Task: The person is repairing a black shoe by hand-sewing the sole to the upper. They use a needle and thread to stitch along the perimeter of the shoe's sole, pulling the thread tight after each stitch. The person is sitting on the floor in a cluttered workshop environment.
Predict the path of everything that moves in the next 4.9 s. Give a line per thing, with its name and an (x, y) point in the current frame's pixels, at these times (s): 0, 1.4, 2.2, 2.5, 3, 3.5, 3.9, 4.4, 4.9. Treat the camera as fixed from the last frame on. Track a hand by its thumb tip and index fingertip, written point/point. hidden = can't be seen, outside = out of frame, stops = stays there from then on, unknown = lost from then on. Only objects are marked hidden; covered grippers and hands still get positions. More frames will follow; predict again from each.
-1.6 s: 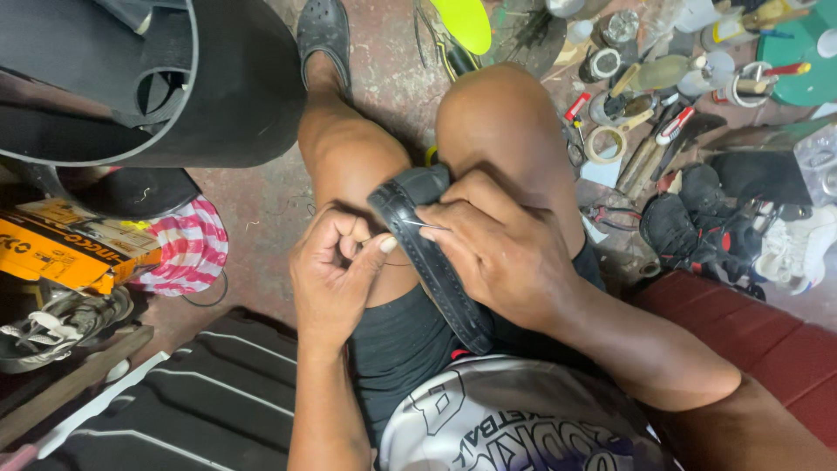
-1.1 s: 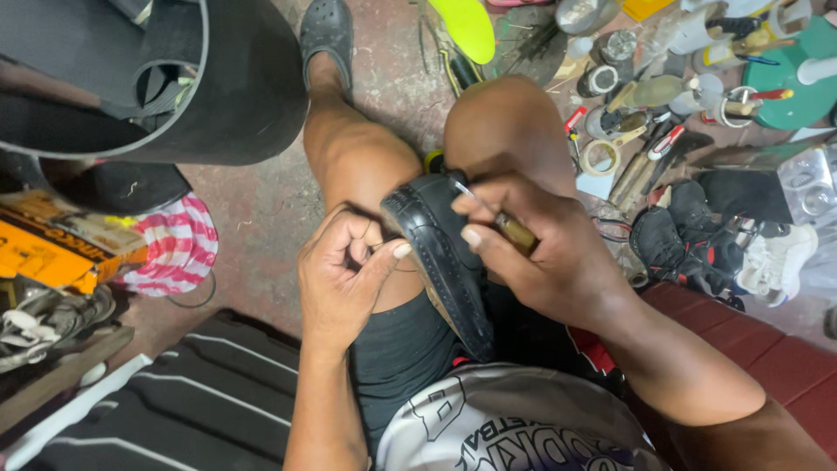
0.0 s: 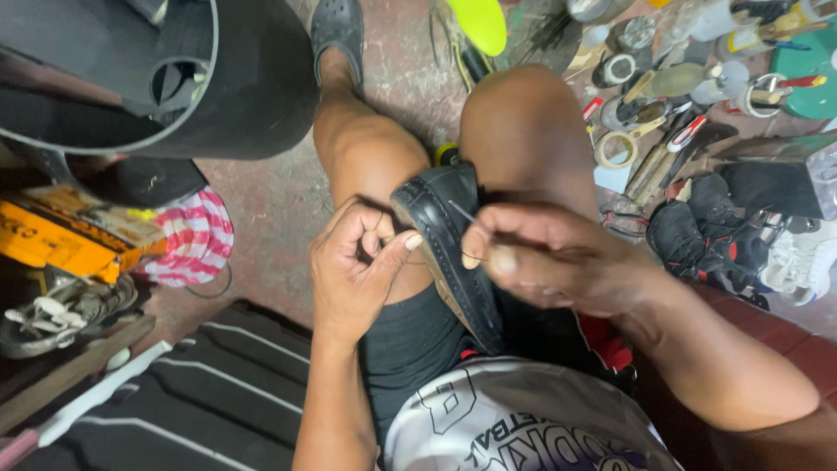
black shoe with brown sole: (449, 259) (454, 258) (483, 276) (479, 277) (475, 271) (477, 291) (469, 301) (460, 301) (472, 301)
stitching awl with yellowish handle: (487, 233) (488, 180) (495, 281) (481, 281) (488, 259) (486, 246) (496, 252) (556, 241) (595, 243)
black sewing thread: (411, 263) (375, 201) (359, 209) (359, 209) (359, 209) (359, 209) (359, 209) (359, 209) (354, 214)
left hand: (418, 235)/(384, 241) (343, 234)/(306, 199) (491, 305)/(435, 214) (488, 307)/(431, 219) (493, 293)/(437, 206) (482, 277)/(448, 213) (482, 286)/(442, 224) (479, 293)/(437, 242) (464, 275)/(443, 265)
right hand: (488, 262)/(471, 264) (473, 146)/(471, 173) (531, 299)/(501, 269) (533, 302)/(492, 278) (542, 288)/(497, 254) (527, 266)/(506, 249) (529, 252)/(514, 244) (555, 252)/(549, 244) (596, 251)/(603, 243)

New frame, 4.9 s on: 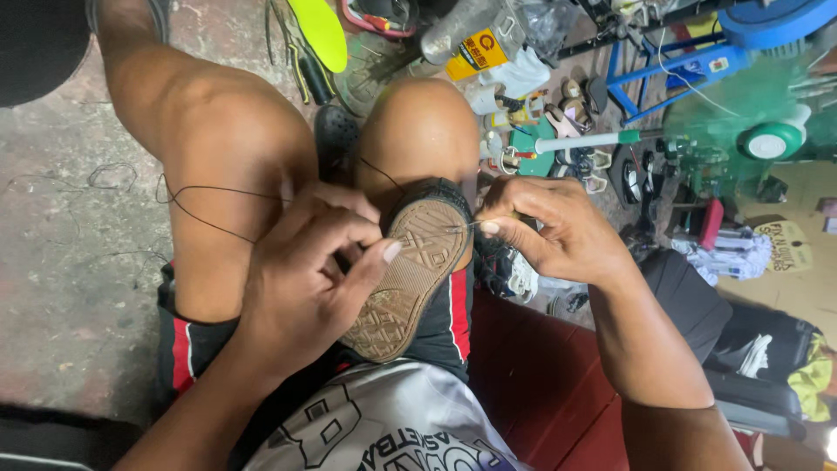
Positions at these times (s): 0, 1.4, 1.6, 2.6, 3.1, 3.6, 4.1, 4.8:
stitching awl with yellowish handle: (487, 222) (483, 246) (483, 246) (488, 227) (501, 219) (494, 218) (476, 224) (491, 220)
black sewing thread: (216, 191) (220, 209) stops
left hand: (397, 247)/(375, 237) (426, 280)/(394, 190) (427, 280)/(397, 191) (441, 276)/(403, 193) (440, 283)/(408, 197) (439, 283)/(409, 195) (428, 278)/(378, 186) (366, 263)/(347, 241)
right hand: (489, 228)/(492, 223) (483, 247)/(462, 233) (487, 249)/(464, 232) (487, 231)/(474, 228) (495, 226)/(478, 223) (479, 230)/(478, 229) (468, 234)/(472, 233) (479, 227)/(473, 222)

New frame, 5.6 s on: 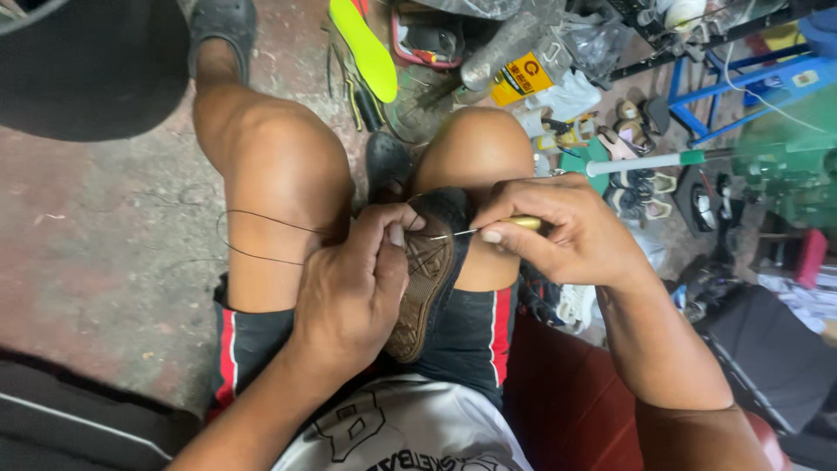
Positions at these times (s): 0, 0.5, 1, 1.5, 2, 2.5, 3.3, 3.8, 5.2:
black shoe with brown sole: (428, 275) (435, 259) (437, 259) (433, 243) (434, 237) (455, 217) (426, 237) (432, 232) (493, 217)
stitching awl with yellowish handle: (505, 226) (497, 224) (477, 223) (502, 213) (553, 210) (523, 211) (474, 213) (471, 228) (492, 225)
black sewing thread: (262, 217) (276, 199) (282, 202) (274, 213) (483, 220) (491, 213) (371, 198) (384, 184) (467, 236)
left hand: (398, 232)/(410, 217) (418, 239)/(413, 223) (427, 234)/(412, 224) (445, 256)/(416, 225) (462, 259)/(420, 169) (494, 220)/(498, 201) (372, 201)/(369, 150) (373, 196)/(370, 147) (463, 236)/(488, 147)
right hand: (490, 234)/(488, 226) (488, 229)/(482, 223) (479, 239)/(507, 222) (477, 236)/(542, 217) (522, 214)/(574, 217) (501, 218)/(536, 213) (455, 224)/(471, 201) (454, 223)/(465, 190) (479, 247)/(474, 249)

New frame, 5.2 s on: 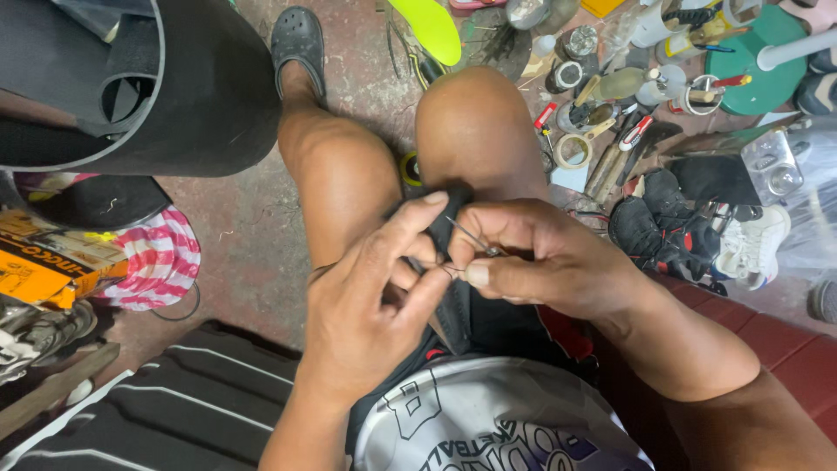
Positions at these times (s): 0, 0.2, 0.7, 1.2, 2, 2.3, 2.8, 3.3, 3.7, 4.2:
black shoe with brown sole: (449, 262) (449, 258) (449, 261) (458, 251) (418, 271) (415, 279) (416, 269) (416, 266) (411, 256) (406, 263)
stitching awl with yellowish handle: (489, 249) (484, 248) (540, 276) (518, 262) (488, 243) (470, 214) (473, 210) (435, 213) (427, 207) (415, 219)
black sewing thread: (451, 270) (422, 287) (428, 262) (479, 287) (486, 150) (461, 155) (470, 146) (352, 253) (331, 224) (341, 252)
left hand: (445, 271)/(423, 194) (451, 270)/(419, 182) (436, 269)/(387, 188) (493, 281)/(400, 164) (366, 252)/(351, 218) (395, 234)/(381, 225) (373, 252)/(364, 241) (337, 252)/(321, 263) (275, 244)/(231, 215) (367, 243)/(342, 273)
right hand: (471, 277)/(470, 277) (452, 280)/(453, 255) (490, 309)/(494, 289) (558, 89)/(589, 80) (444, 291)/(443, 216) (422, 253)/(426, 199) (419, 248)/(426, 201) (394, 238)/(399, 198) (382, 247)/(391, 177) (414, 246)/(382, 188)

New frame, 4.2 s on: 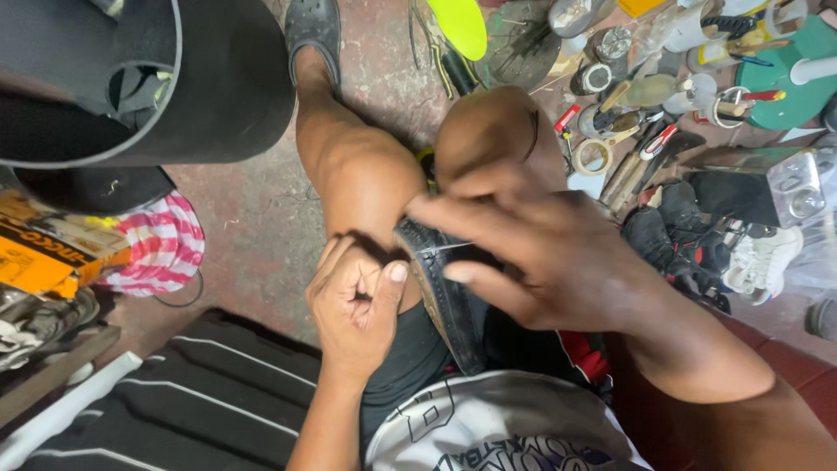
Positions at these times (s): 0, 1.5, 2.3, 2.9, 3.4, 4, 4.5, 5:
black shoe with brown sole: (447, 290) (448, 280) (455, 237) (475, 349) (379, 255) (437, 202) (420, 189) (455, 236)
stitching awl with yellowish handle: (458, 245) (513, 220) (366, 275) (433, 258) (522, 220) (558, 204) stops
black sewing thread: (373, 268) (369, 232) hidden hidden (451, 217) stops
tool with pale wooden handle: (623, 133) (623, 133) (623, 133) (623, 133) (623, 133) (624, 140) (629, 145) (638, 168)
left hand: (397, 256)/(370, 287) (412, 258)/(389, 239) (378, 278)/(368, 279) (422, 296)/(383, 237) (353, 259)/(331, 200) (447, 226)/(409, 156) (456, 230)/(415, 159) (497, 277)/(445, 182)
right hand: (454, 271)/(426, 212) (481, 243)/(475, 227) (396, 283)/(413, 282) (430, 273)/(418, 273) (599, 185)/(583, 182) (615, 139)/(624, 142) (627, 138)/(616, 149) (637, 171)/(635, 168)

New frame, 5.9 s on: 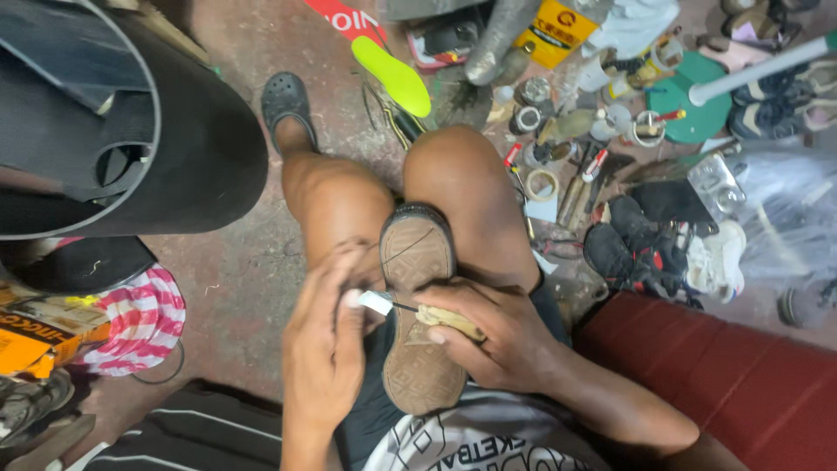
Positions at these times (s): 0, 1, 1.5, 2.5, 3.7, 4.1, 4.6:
black shoe with brown sole: (421, 307) (417, 290) (426, 282) (429, 283) (441, 279) stops
tool with pale wooden handle: (445, 319) (486, 274) (507, 255) (483, 245) (477, 222) (473, 218) (466, 215)
small white tool cap: (374, 302) (338, 230) (364, 219) (370, 222) stops
left hand: (349, 293)/(352, 249) (391, 223)/(358, 230) (434, 247)/(384, 221) (443, 249)/(390, 221) (450, 246)/(396, 217) stops
right hand: (441, 333)/(428, 297) (478, 284)/(466, 261) (490, 267)/(491, 233) (481, 255)/(470, 223) (485, 255)/(476, 220) (483, 255)/(471, 217) (478, 255)/(464, 214)

